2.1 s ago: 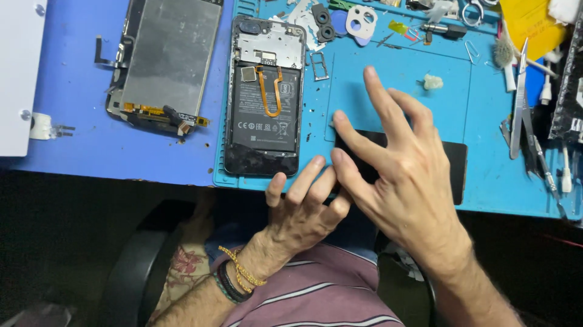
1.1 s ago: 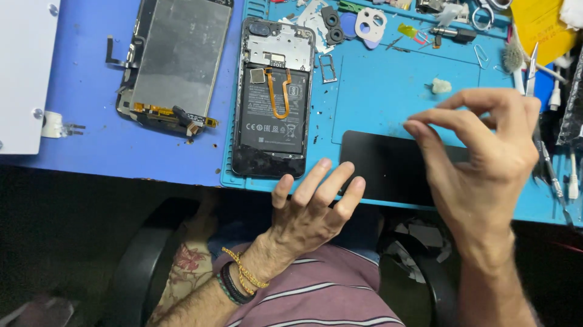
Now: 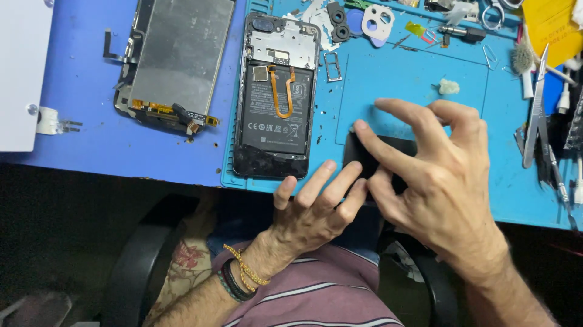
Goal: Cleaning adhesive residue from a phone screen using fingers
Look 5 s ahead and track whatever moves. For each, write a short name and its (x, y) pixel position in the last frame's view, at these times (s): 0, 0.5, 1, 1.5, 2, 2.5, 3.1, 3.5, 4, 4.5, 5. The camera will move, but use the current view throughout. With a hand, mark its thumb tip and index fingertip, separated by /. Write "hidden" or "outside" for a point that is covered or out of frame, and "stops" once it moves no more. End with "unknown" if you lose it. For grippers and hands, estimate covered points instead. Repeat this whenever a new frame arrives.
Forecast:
tiny rolled adhesive scrap: (353, 129) (351, 132) (362, 134) (362, 130) (385, 145) (390, 134) (396, 144) (400, 140) (391, 153) (382, 166) (373, 180)
left hand: (359, 192)/(361, 185) (353, 192)/(360, 184) (351, 193)/(360, 186) (354, 190)/(362, 185) (353, 187)/(364, 188) (351, 190)/(363, 186) (348, 193)/(364, 187) (344, 200)/(349, 184) (349, 198)/(343, 172) (338, 191)/(341, 192) (345, 199)/(335, 186)
right hand: (384, 163)/(357, 128) (396, 142)/(354, 127) (395, 157)/(369, 134) (367, 126)/(369, 126) (395, 142)/(390, 140) (397, 155)/(391, 130) (388, 167)/(379, 146) (412, 135)/(407, 135) (385, 176)/(367, 179) (366, 204)/(357, 166) (365, 222)/(361, 185)

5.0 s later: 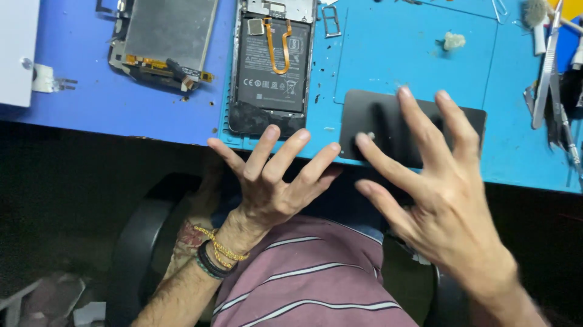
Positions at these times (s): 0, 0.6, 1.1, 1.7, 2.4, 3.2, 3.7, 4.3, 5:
tiny rolled adhesive scrap: (371, 136) (364, 145) (390, 149) (386, 149) (388, 161) (430, 161) (419, 152) (414, 154) (440, 161)
left hand: (343, 162)/(333, 149) (347, 160)/(343, 141) (344, 163)/(341, 140) (336, 155)/(341, 142) (328, 144)/(340, 138) (331, 158)/(349, 151) (375, 183)/(397, 165) (371, 182)/(393, 165) (362, 179)/(379, 169)
right hand: (362, 181)/(359, 141) (383, 139)/(372, 140) (417, 143)/(395, 142) (376, 217)/(390, 142) (399, 168)/(395, 160) (445, 159)/(439, 162) (416, 178)/(425, 146) (405, 184)/(422, 151) (433, 171)/(431, 158)

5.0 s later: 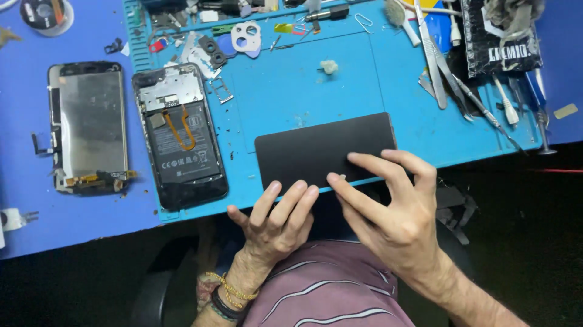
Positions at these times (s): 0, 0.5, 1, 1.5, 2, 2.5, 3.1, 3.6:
left hand: (306, 204)/(314, 192) (308, 204)/(315, 195) (365, 240)/(369, 232) (334, 265)/(335, 257) (239, 269)/(237, 260) (173, 263)/(179, 257) (291, 243)/(300, 218) (427, 242)/(431, 203)
right hand: (343, 186)/(331, 178) (377, 198)/(354, 180) (370, 300)/(364, 302) (357, 239)/(345, 238) (396, 238)/(397, 233) (491, 250)/(488, 251) (468, 238)/(461, 233) (474, 238)/(492, 226)

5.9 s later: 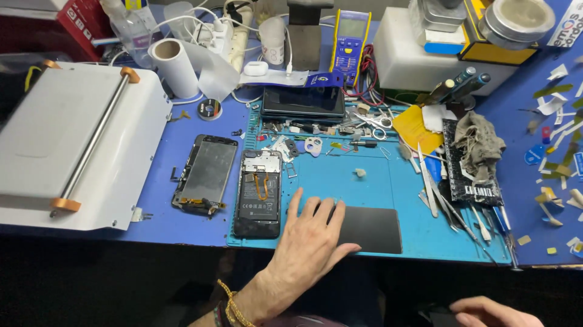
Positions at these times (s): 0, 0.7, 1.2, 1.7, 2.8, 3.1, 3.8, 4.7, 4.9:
black phone screen with silver back: (352, 230) (372, 244) (350, 220) (343, 225) (359, 222) (357, 219) stops
larger whitish adhesive wad: (360, 173) (360, 173) (360, 173) (360, 173) (360, 173) (360, 173) (352, 208) (326, 205) (333, 208)
left hand: (359, 248)/(340, 204) (358, 237)/(355, 240) (335, 241)/(353, 222) (332, 233)/(341, 239) (336, 279)/(343, 272) outside (334, 254)/(341, 242) (341, 252)/(349, 240) (339, 250)/(346, 237)
right hand: (456, 315)/(451, 312) (381, 247)/(383, 243) (363, 258)/(359, 262) (373, 243)/(374, 224) (374, 199)/(369, 198) (388, 180)/(381, 178) (355, 213)/(354, 206) (328, 237)/(324, 197) (338, 242)/(333, 203)

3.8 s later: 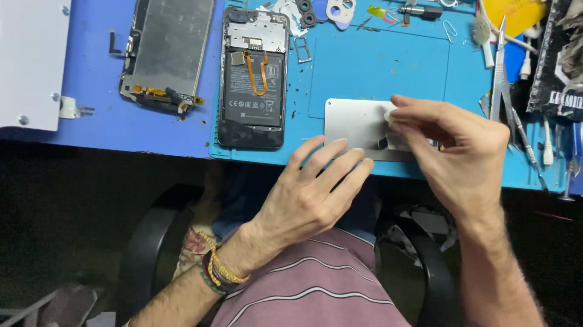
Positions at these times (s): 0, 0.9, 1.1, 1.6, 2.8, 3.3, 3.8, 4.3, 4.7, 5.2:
larger whitish adhesive wad: (390, 116) (352, 108) (361, 113) (361, 112) hidden (403, 131) (396, 124) (389, 124) (399, 124) hidden
left hand: (357, 179)/(369, 164) (363, 174)/(374, 159) (363, 172)/(372, 156) (363, 176)/(372, 163) (357, 174)/(375, 157) (358, 174)/(375, 154) (358, 175)/(374, 156) (360, 173)/(374, 154) (366, 167)/(389, 152) (366, 169)/(382, 151)
right hand: (394, 123)/(396, 112) (351, 156)/(350, 96) (366, 163)/(363, 106) (371, 156)/(359, 105) (387, 85)/(379, 82) (413, 127)/(406, 120) (439, 122)/(386, 124) (422, 124)/(370, 128) (434, 135)/(390, 128) (415, 143)/(385, 124)

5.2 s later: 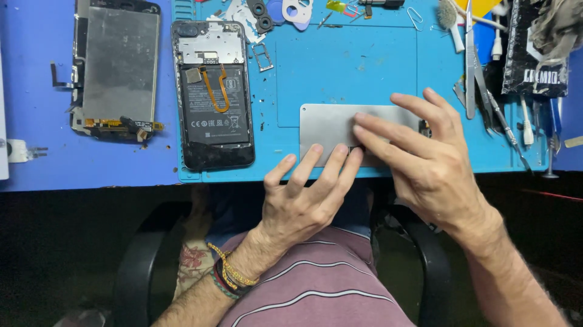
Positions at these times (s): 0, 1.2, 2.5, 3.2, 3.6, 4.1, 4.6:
larger whitish adhesive wad: hidden (355, 136) (355, 139) hidden hidden (354, 134) (332, 129)
left hand: (345, 176)/(359, 155) (348, 176)/(357, 153) (348, 176)/(359, 153) (344, 177)/(347, 176) (342, 179)/(351, 165) (336, 180)/(356, 152) (335, 182)/(355, 154)
right hand: (391, 144)/(358, 128) (362, 161)/(358, 134) (364, 163)/(361, 141) (329, 162)/(312, 117) (334, 173)/(313, 115) (361, 125)/(364, 125) (345, 123)/(331, 113)

